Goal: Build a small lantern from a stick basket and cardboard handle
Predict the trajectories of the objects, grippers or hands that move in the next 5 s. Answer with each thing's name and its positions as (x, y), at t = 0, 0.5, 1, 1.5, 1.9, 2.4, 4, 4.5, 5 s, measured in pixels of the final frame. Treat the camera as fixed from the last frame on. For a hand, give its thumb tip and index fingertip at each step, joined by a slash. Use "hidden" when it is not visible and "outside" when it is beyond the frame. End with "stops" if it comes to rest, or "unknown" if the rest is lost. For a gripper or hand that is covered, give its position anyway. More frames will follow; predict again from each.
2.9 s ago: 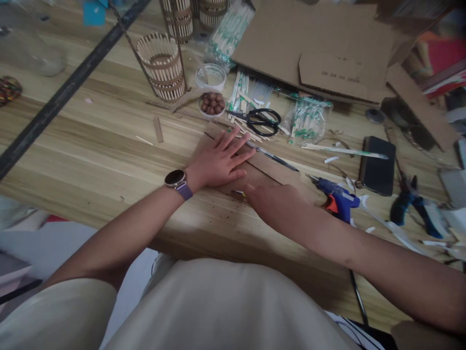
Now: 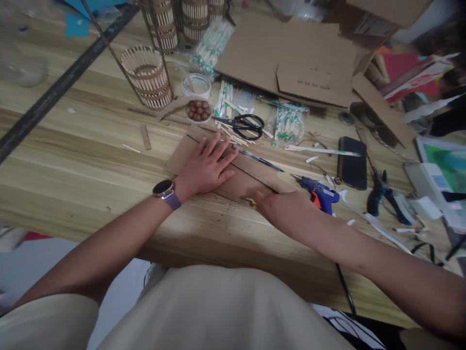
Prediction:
yellow and black utility knife: (256, 203) (265, 208) (280, 215) (290, 217) (298, 218) (235, 187) hidden (242, 196) (240, 183)
left hand: (232, 172)/(237, 152) (233, 172)/(238, 152) (232, 173)/(237, 152) (232, 173)/(236, 148) (197, 158)/(198, 146) (193, 167)/(195, 164) (220, 163)/(224, 144) unknown
right hand: (270, 202)/(255, 197) (273, 206)/(261, 199) (283, 209)/(271, 203) unknown

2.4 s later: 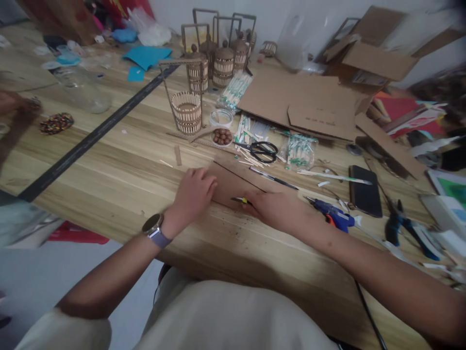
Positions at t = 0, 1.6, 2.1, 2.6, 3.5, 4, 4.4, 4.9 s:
yellow and black utility knife: (252, 203) hidden (258, 212) (258, 200) (227, 198) (229, 199) (253, 209) (233, 204)
left hand: (216, 182)/(217, 179) (239, 181)/(242, 164) unknown

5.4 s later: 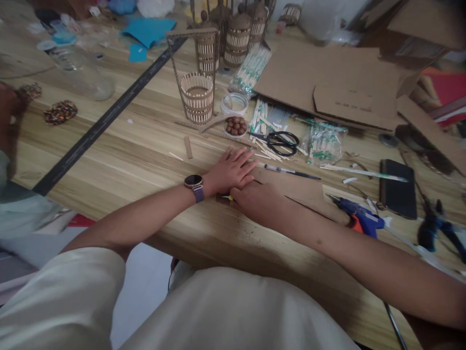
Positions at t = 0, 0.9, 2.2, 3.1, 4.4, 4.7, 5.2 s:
yellow and black utility knife: (233, 198) (227, 199) (235, 198) (232, 199) (317, 172) stops
left hand: (252, 178)/(257, 162) (252, 179)/(257, 164) (253, 181)/(257, 166) (253, 181)/(256, 167) (250, 195)/(249, 179) (234, 213)/(243, 182) (230, 194)/(235, 193)
right hand: (235, 200)/(240, 199) (245, 200)/(237, 199) (240, 198)/(242, 194) (248, 196)/(241, 200) (290, 200)/(287, 191) (293, 218)/(294, 194) (313, 223)/(301, 211)

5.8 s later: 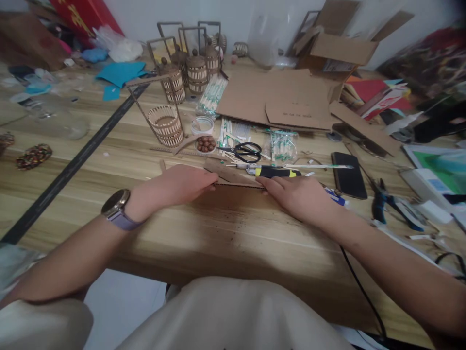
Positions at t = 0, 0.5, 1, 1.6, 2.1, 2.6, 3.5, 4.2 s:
yellow and black utility knife: (275, 172) (275, 172) (275, 172) (268, 172) (274, 168) (293, 234) (287, 225) (284, 227)
wide rectangular cardboard piece: (237, 185) (236, 193) (213, 214) (205, 201) (208, 205) (208, 204) (204, 202) (205, 207)
left hand: (208, 184)/(205, 188) (216, 196)/(208, 198) (181, 226)/(198, 216) (187, 221)/(204, 206) (203, 229)/(202, 211) (203, 226)/(204, 204) (201, 223)/(213, 201) (208, 228)/(225, 219)
right hand: (268, 187)/(257, 181) (261, 198)/(260, 194) (249, 222)/(243, 208) (267, 180)/(266, 179) (278, 174)/(272, 169) (298, 245)/(279, 226) (285, 234)/(278, 218) (282, 234)/(274, 215)

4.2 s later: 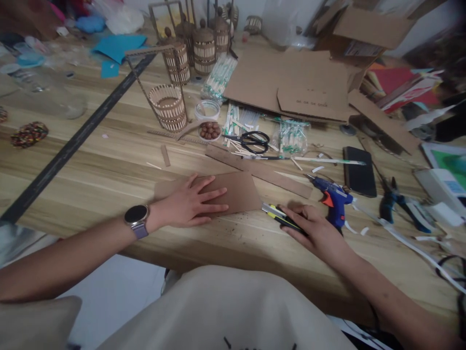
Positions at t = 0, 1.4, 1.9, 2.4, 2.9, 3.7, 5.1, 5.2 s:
yellow and black utility knife: (287, 221) (280, 206) (278, 212) (272, 210) (269, 206) (259, 213) (252, 207) (252, 207)
wide rectangular cardboard piece: (208, 196) (204, 201) (204, 203) (204, 206) (205, 204) (207, 202) (207, 195) (207, 194)
right hand: (285, 228)/(278, 209) (281, 214)/(274, 196) (279, 219)/(271, 200) (270, 214)/(264, 197) (270, 215)/(262, 197) (263, 222)/(255, 205) (255, 212)/(248, 196) (254, 213)/(247, 196)

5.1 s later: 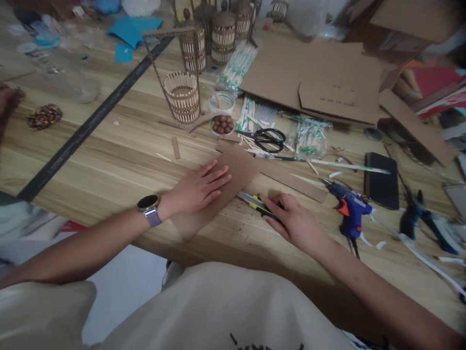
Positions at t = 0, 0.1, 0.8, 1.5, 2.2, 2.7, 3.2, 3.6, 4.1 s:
yellow and black utility knife: (261, 207) (262, 207) (260, 189) (253, 197) (250, 209) (240, 221) (235, 225) (237, 231) (233, 229)
wide rectangular cardboard piece: (215, 191) (215, 190) (218, 180) stops
left hand: (220, 191)/(230, 176) (219, 191)/(230, 177) (223, 177)/(231, 163) stops
right hand: (264, 213)/(257, 195) (263, 214)/(256, 195) (259, 193)/(251, 178) (257, 205)/(248, 190) (253, 214)/(244, 198) (245, 228)/(233, 214) (243, 232)/(231, 220) (243, 234)/(230, 222) (241, 235)/(226, 223)

